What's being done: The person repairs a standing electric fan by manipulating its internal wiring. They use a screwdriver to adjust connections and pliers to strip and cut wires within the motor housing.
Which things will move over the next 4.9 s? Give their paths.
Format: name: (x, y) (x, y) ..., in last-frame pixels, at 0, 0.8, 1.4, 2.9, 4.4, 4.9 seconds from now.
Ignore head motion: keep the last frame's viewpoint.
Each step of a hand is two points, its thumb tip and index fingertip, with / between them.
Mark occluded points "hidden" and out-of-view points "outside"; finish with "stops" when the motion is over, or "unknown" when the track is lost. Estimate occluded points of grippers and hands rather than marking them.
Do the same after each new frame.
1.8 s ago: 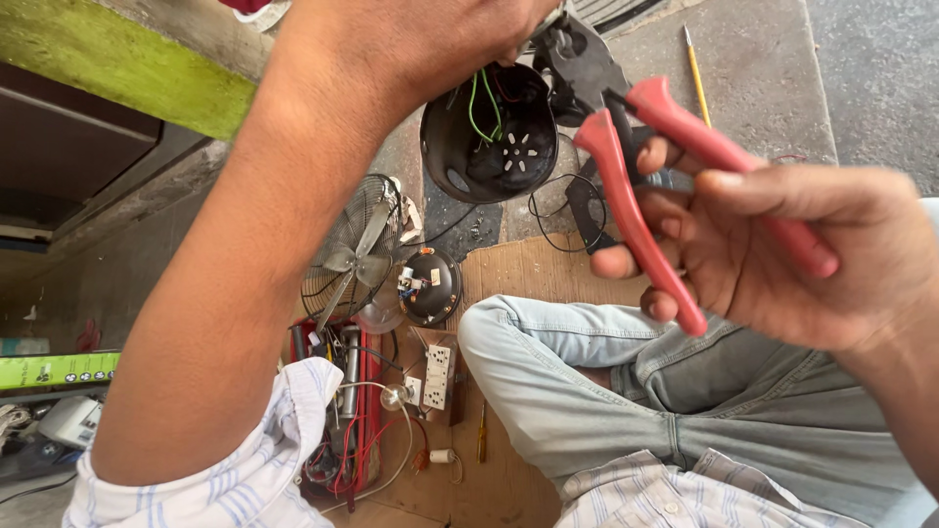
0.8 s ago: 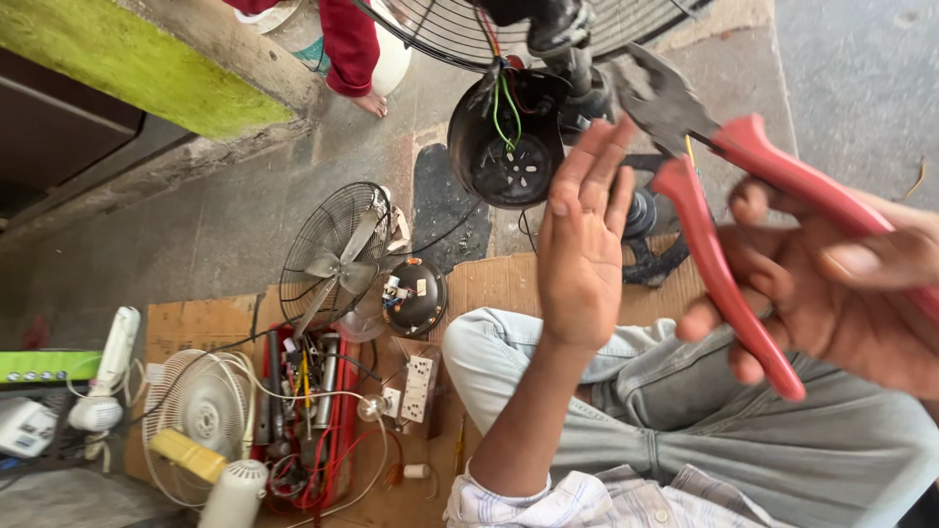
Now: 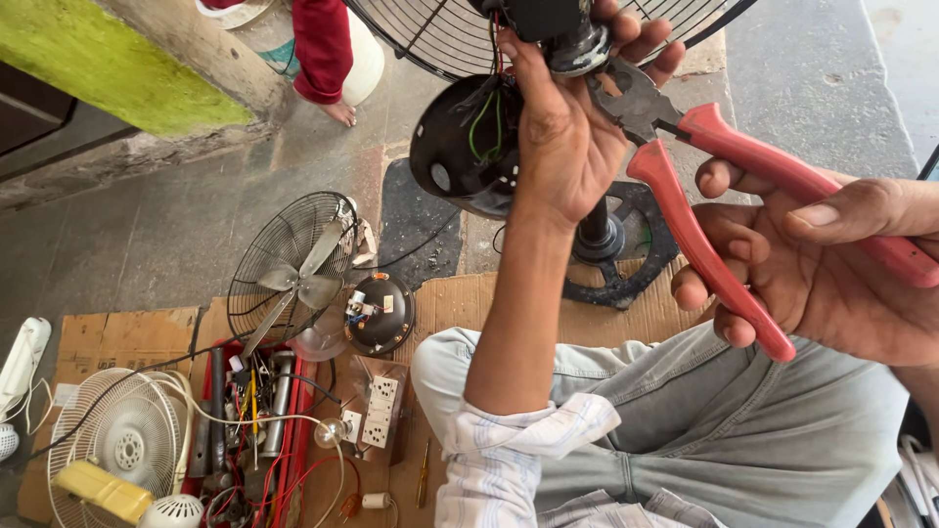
red-handled pliers: (678, 139) (673, 172) (853, 79) (897, 57) (917, 95) (885, 158)
black standing fan: (536, 73) (530, 85) (495, 97) (512, 91) (485, 101) (491, 95)
left hand: (504, 50)/(605, 44) (544, 50)/(620, 61) (577, 55)/(616, 96) (599, 85)/(628, 89) (560, 91)/(613, 71) (566, 87)/(615, 70)
right hand: (810, 210)/(710, 187) (759, 313)/(659, 211) (934, 222)/outside (932, 174)/(918, 159) (914, 152)/(914, 132) outside

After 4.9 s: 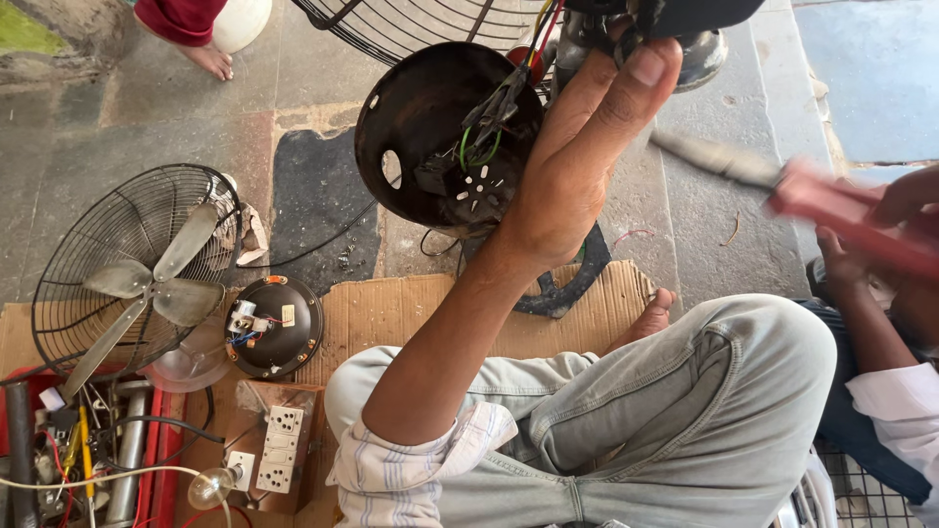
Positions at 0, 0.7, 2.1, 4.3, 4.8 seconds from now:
red-handled pliers: (785, 185) (833, 73) (872, 102) (797, 69) (827, 61)
black standing fan: (525, 70) (524, 73) (574, 67) (610, 68) (594, 60)
left hand: (633, 79)/(671, 67) (619, 95)/(659, 84) (685, 91)/(716, 65) (653, 51)/outside unknown
right hand: (854, 215)/(872, 175) (881, 218)/(853, 168) (908, 221)/(884, 179) (823, 188)/(810, 174) (805, 186)/(814, 165)

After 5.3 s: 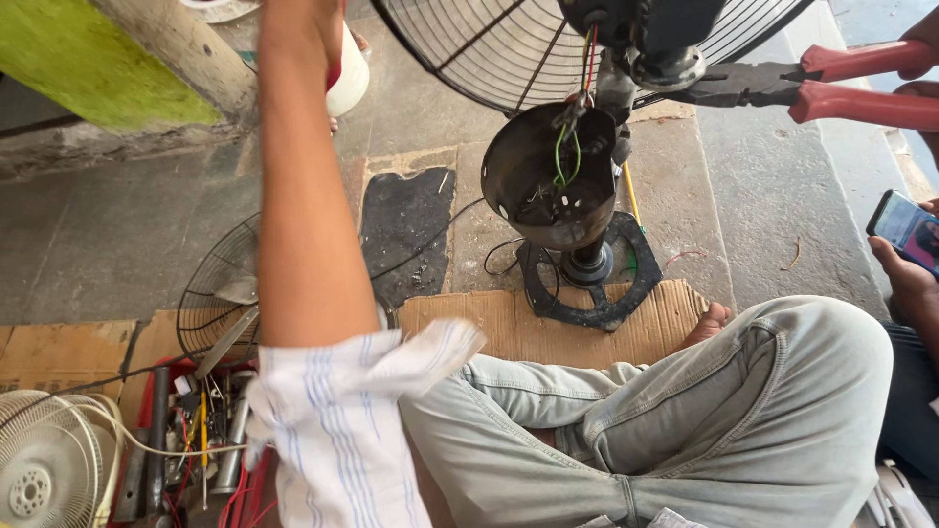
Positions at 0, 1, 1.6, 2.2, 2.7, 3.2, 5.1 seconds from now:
red-handled pliers: (804, 84) (906, 84) (836, 145) (699, 171) (660, 163) (648, 169) (744, 179)
black standing fan: (599, 95) (672, 107) (687, 83) (704, 85) (702, 89) hidden (678, 104)
left hand: outside outside (463, 32)/outside (635, 73)/outside (629, 70)/outside unknown
right hand: (915, 220)/(881, 170) outside (926, 181)/(912, 169) (716, 228)/(696, 187) (668, 225)/(674, 191) (657, 236)/(661, 190) (863, 258)/(793, 238)

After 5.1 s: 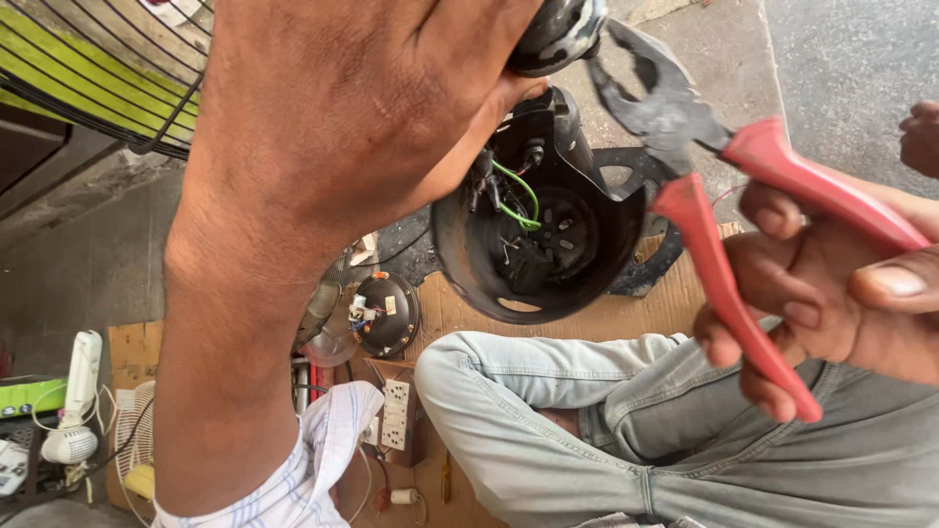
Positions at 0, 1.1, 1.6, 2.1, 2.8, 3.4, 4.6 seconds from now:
red-handled pliers: (707, 164) (703, 144) (623, 194) (626, 203) (642, 237) (613, 217) (604, 204)
black standing fan: (531, 125) (531, 125) (535, 130) (520, 134) (503, 144) (513, 97) (531, 85)
left hand: (474, 85)/outside (470, 114)/outside (476, 77)/outside (499, 98)/outside (331, 115)/(204, 2) outside outside
right hand: (858, 284)/(781, 239) (879, 101)/(867, 221) (684, 425)/(632, 262) (728, 439)/(656, 292) (790, 428)/(624, 352) (656, 459)/(568, 336) (620, 457)/(538, 304)

